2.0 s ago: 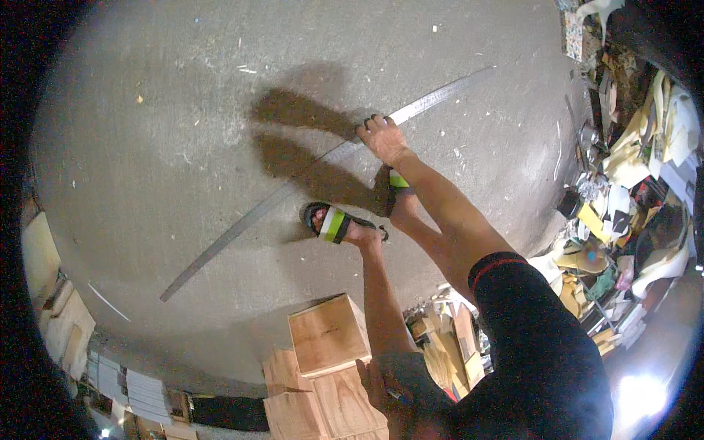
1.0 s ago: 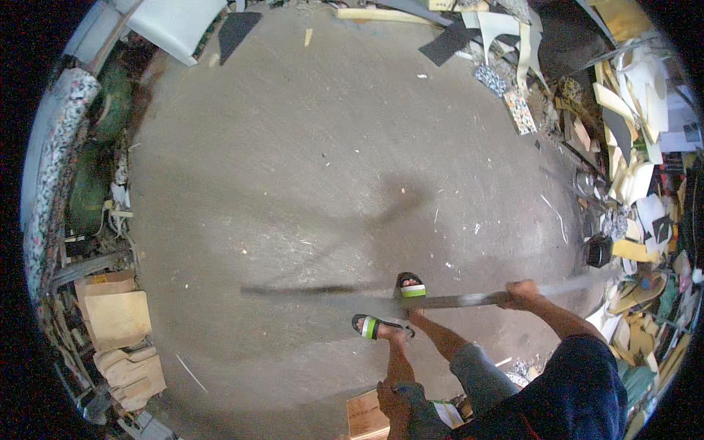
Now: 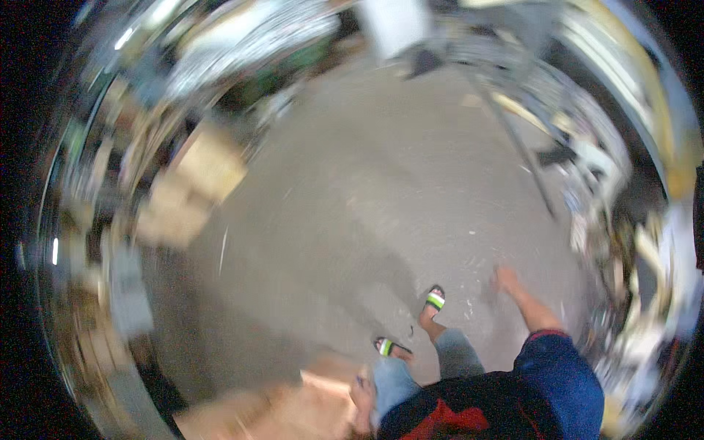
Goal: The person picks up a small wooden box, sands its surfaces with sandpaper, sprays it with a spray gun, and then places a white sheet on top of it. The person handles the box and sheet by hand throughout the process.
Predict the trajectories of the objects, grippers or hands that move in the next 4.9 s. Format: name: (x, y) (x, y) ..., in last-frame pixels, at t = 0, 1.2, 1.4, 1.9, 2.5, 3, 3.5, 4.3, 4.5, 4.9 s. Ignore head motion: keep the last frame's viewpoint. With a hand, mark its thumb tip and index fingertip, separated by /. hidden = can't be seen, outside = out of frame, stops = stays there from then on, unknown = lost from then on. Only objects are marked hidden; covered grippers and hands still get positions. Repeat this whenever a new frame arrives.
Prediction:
small wooden box with blue writing: (319, 412) outside outside outside (474, 424) (514, 419) (526, 404) (534, 392) stops
left hand: (367, 378)/(365, 380) outside outside outside outside outside (507, 433)/(502, 429) outside outside outside
right hand: (492, 281)/(495, 269) outside/(236, 431) outside outside (525, 426)/(528, 416) (564, 407)/(564, 402) (571, 389)/(570, 385) outside/(569, 439) outside/(575, 438) (595, 426)/(594, 426)

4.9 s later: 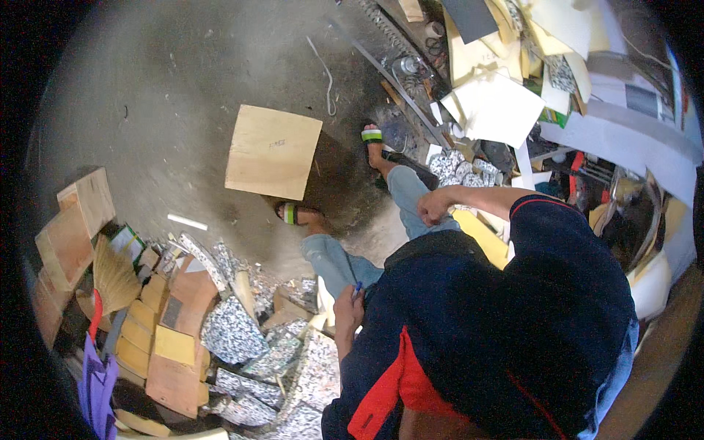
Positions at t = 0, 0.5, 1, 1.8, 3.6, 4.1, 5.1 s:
blue marker pen: (356, 289) (357, 277) (248, 211) hidden hidden hidden hidden
low black stool: (414, 169) (410, 193) (418, 198) (395, 195) hidden hidden hidden
left hand: (360, 293)/(357, 294) (365, 270)/(369, 270) (260, 208)/(262, 209) (316, 230)/(303, 236) (337, 193)/(330, 192) (329, 209)/(322, 209) (270, 184)/(258, 192)
right hand: (432, 223)/(432, 223) (384, 175)/(390, 174) (369, 164)/(373, 161) (359, 185)/(358, 181) (420, 86)/(423, 86) (424, 83)/(425, 85) (410, 108)/(415, 90)

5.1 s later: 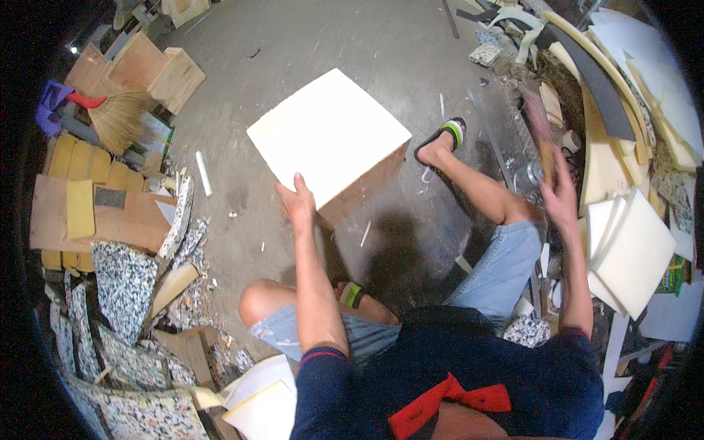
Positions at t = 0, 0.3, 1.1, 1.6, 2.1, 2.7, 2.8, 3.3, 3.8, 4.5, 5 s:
wooden sandpaper paddle: (539, 130) (359, 84) (308, 109) (271, 132) (293, 98) (297, 94) (287, 107) (277, 116) (318, 84) (363, 82) (368, 79)
right hand: (540, 177)/(554, 148) (365, 108)/(364, 91) (322, 124)/(315, 111) (305, 137)/(298, 124) (302, 120)/(298, 104) (306, 112)/(300, 97) (301, 121)/(292, 108) (296, 127)/(288, 112) (326, 109)/(332, 106) (364, 88)/(368, 88) (370, 81)/(378, 93)

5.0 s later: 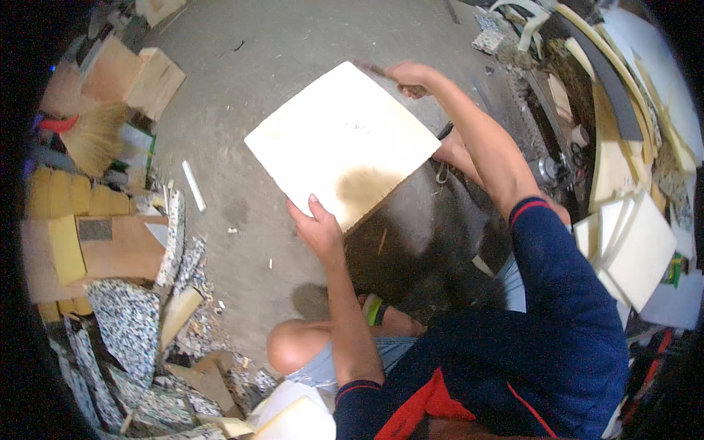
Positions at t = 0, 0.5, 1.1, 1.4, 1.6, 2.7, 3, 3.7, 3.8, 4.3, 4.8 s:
wooden sandpaper paddle: (383, 74) (384, 81) (375, 80) (359, 110) (391, 91) (285, 111) (267, 145) (293, 112) (352, 72) (348, 239) (354, 234)
left hand: (310, 197)/(292, 192) (311, 198)/(291, 196) (310, 197)/(289, 195) (311, 196)/(289, 195) (310, 197)/(290, 196) (316, 194)/(292, 196) (314, 191)/(295, 191) (313, 193)/(294, 188) (313, 193)/(295, 188) (253, 218)/(286, 197) (287, 205)/(292, 199)
right hand: (386, 76)/(394, 89) (396, 82)/(402, 98) (383, 96)/(382, 84) (393, 135)/(383, 112) (389, 90)/(394, 82) (298, 129)/(286, 112) (294, 153)/(271, 140) (317, 115)/(314, 101) (360, 84)/(355, 69) (380, 258)/(373, 226) (383, 256)/(377, 229)

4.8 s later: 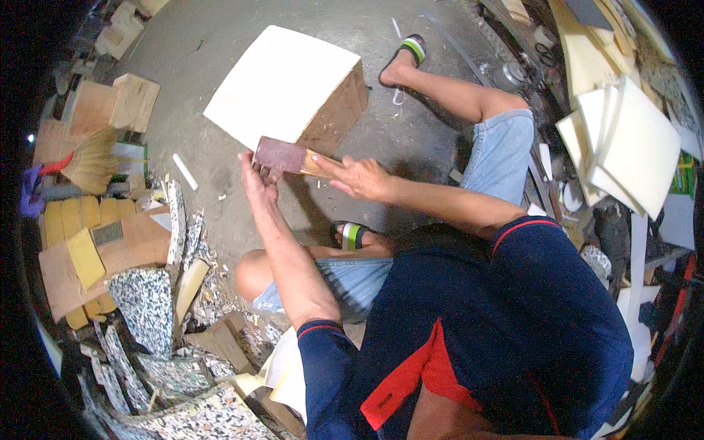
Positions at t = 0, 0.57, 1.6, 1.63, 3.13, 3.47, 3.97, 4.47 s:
small wooden box with blue writing: (288, 93) (288, 93) (284, 94) (284, 94) (272, 101) stops
wooden sandpaper paddle: (304, 161) (324, 140) (365, 4) outside (179, 122) (183, 118) (216, 206) (283, 170)
left hand: (242, 151)/(253, 149) (259, 152)/(260, 155) (263, 143)/(250, 154) (262, 141)/(248, 152) (274, 134)/(258, 143) (272, 133)/(256, 142) (214, 237)/(220, 213) (222, 219)/(220, 223)
right hand: (338, 177)/(323, 151) (353, 162)/(338, 136) (374, 48)/(385, 24) (369, 34)/(376, 11) (208, 92)/(202, 88) (219, 92)/(215, 86) (318, 146)/(271, 156) (367, 132)/(320, 137)

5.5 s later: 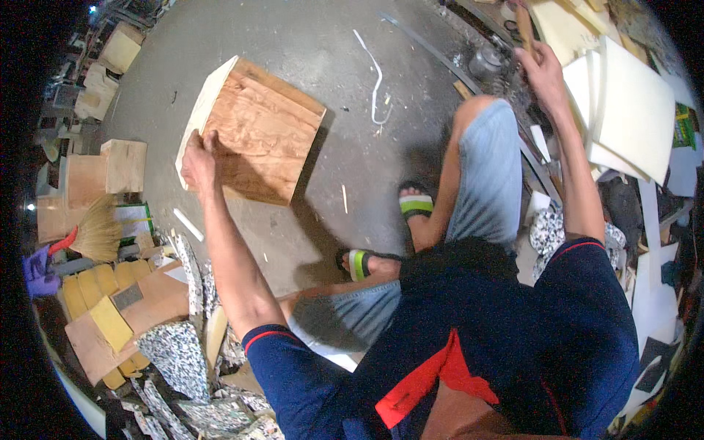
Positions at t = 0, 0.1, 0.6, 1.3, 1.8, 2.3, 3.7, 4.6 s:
small wooden box with blue writing: (255, 132) (253, 130) (245, 124) (241, 118) (247, 151) (255, 141) (264, 148) (257, 141)
wooden sandpaper paddle: (525, 24) (509, 13) (333, 97) (419, 125) stops
metal spray gun: (491, 59) (491, 59) (491, 59) (491, 59) (491, 59) (491, 59) (486, 49) (369, 110)
left hand: (220, 135)/(203, 133) (207, 133)/(191, 133) (195, 122)/(182, 125) (202, 112)/(190, 115) (208, 178)/(215, 185) (214, 173)/(219, 191) (217, 190)/(224, 199) (238, 203)/(244, 204)
right hand: (526, 59)/(534, 56) (502, 36)/(513, 27) (346, 122)/(347, 113) (305, 162)/(318, 182) (281, 86)/(304, 81) (302, 128)/(309, 120) (494, 46)/(506, 47) (385, 115)/(378, 107)

